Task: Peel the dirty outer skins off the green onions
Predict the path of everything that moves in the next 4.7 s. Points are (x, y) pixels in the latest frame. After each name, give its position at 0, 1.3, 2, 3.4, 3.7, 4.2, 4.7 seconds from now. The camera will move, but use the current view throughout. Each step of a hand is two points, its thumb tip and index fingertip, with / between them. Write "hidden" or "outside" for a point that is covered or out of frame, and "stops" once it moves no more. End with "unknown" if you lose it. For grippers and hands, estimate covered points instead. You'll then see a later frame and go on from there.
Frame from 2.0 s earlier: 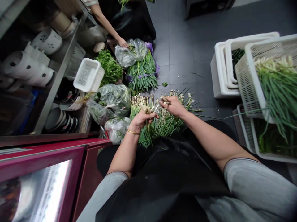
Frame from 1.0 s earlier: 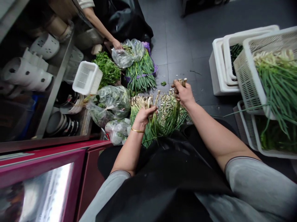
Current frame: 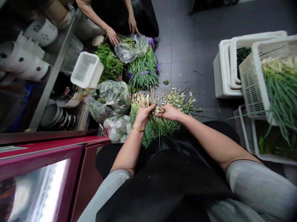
bunch of green onions: (150, 117) (153, 116) (153, 121) (151, 122) (149, 124) (145, 124) (155, 122)
left hand: (158, 104)/(154, 105) (164, 107)/(160, 108) (165, 115)/(160, 114) (161, 115)/(157, 113) (158, 117)/(155, 115) (153, 119)/(150, 116) (165, 118)/(162, 117)
right hand: (156, 115)/(163, 115) (161, 115)/(172, 114) (170, 103)/(174, 106) (165, 102)/(171, 106) (179, 88)/(181, 92) (187, 82)/(189, 88) (163, 99)/(168, 102)

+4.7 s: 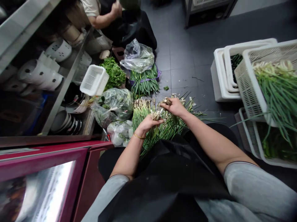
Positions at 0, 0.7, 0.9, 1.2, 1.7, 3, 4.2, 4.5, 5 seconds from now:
bunch of green onions: (154, 125) (157, 121) (151, 119) (145, 119) (144, 118) (153, 122) (148, 121) (154, 119) (148, 127)
left hand: (162, 120)/(160, 120) (168, 115)/(164, 112) (159, 110)/(156, 109) (151, 108)/(152, 108) (152, 110)/(151, 111) (159, 113)/(157, 109) (155, 116)/(154, 114) (161, 115)/(159, 111) (155, 125)/(155, 121)
right hand: (160, 103)/(165, 106) (165, 88)/(161, 94) (158, 93)/(157, 97) (152, 110)/(155, 110) (162, 113)/(167, 113) (158, 112)/(161, 111) (162, 109)/(165, 108) (162, 111)/(162, 110) (186, 89)/(186, 87)

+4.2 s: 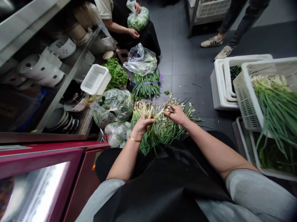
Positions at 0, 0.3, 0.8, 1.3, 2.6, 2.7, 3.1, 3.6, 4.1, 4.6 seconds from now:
bunch of green onions: (149, 125) (155, 123) (148, 130) (148, 132) (155, 126) (153, 126) (146, 121) (146, 114) (148, 112) (156, 123)
left hand: (156, 120)/(155, 118) (163, 119)/(161, 116) (156, 129)/(156, 125) (156, 130)/(156, 127) (163, 117)/(159, 117) (161, 115)/(157, 114) (150, 109)/(148, 109) (147, 102)/(146, 103) (154, 100)/(153, 101) (166, 114)/(163, 114)
right hand: (164, 113)/(167, 113) (164, 115)/(163, 114) (188, 96)/(188, 94) (173, 101)/(173, 101) (174, 94)/(170, 98) (166, 103)/(167, 107) (167, 121)/(169, 122) (189, 121)/(192, 123) (187, 118)/(188, 119) (175, 102)/(174, 112)

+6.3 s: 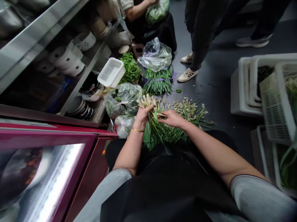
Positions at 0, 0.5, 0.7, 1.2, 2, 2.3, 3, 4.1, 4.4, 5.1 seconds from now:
bunch of green onions: (150, 117) (150, 120) (150, 118) (153, 120) (154, 123) (169, 125) (150, 123) (170, 121) (166, 124) (136, 118)
left hand: (155, 104)/(154, 107) (155, 106)/(152, 109) (155, 107)/(152, 109) (159, 115)/(160, 113) (163, 113)/(162, 113) (181, 119)/(177, 117) (152, 112)/(152, 110) (176, 108)/(173, 109) (176, 120)/(174, 119) (132, 110)/(133, 111)
right hand: (158, 120)/(158, 119) (156, 120)/(158, 120) (156, 122)/(158, 122) (163, 116)/(165, 117) (187, 93)/(182, 95) (193, 88)/(181, 94) (189, 113)/(190, 114) (168, 122)/(172, 123) (181, 101)/(178, 108) (182, 110)/(185, 109)

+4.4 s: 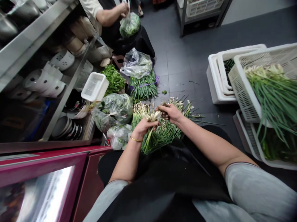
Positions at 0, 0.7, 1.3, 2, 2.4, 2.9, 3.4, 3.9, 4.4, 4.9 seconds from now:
bunch of green onions: (150, 127) (118, 127) (103, 127) (117, 124) (123, 123) stops
single green onion: hidden hidden (151, 119) (153, 112) (135, 112) (130, 115) (130, 119) (126, 123) stops
left hand: (158, 121)/(158, 120) (112, 121)/(115, 120) (103, 123)/(104, 126) unknown
right hand: (158, 103)/(158, 110) (166, 110)/(170, 109) (151, 116)/(151, 115) (151, 110)/(152, 111) (133, 109)/(138, 108) (127, 115)/(132, 113) (132, 102)/(137, 104) (135, 94)/(138, 96) (137, 100)/(141, 101) (151, 91)/(152, 96)

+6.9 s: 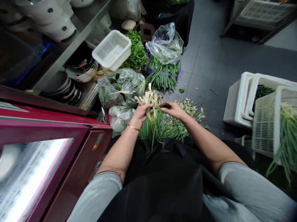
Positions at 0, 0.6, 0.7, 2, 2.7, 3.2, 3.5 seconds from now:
bunch of green onions: (149, 115) (149, 117) (150, 118) (151, 117) (140, 104) (153, 112) (156, 117)
left hand: (154, 105)/(153, 105) (156, 108)/(154, 107) (158, 110)/(155, 107) (157, 110)/(156, 110) (143, 102)/(143, 103) (163, 109)/(159, 106) (164, 114)/(161, 110)
right hand: (160, 112)/(159, 109) (155, 117)/(156, 118) (156, 117)/(158, 119) unknown

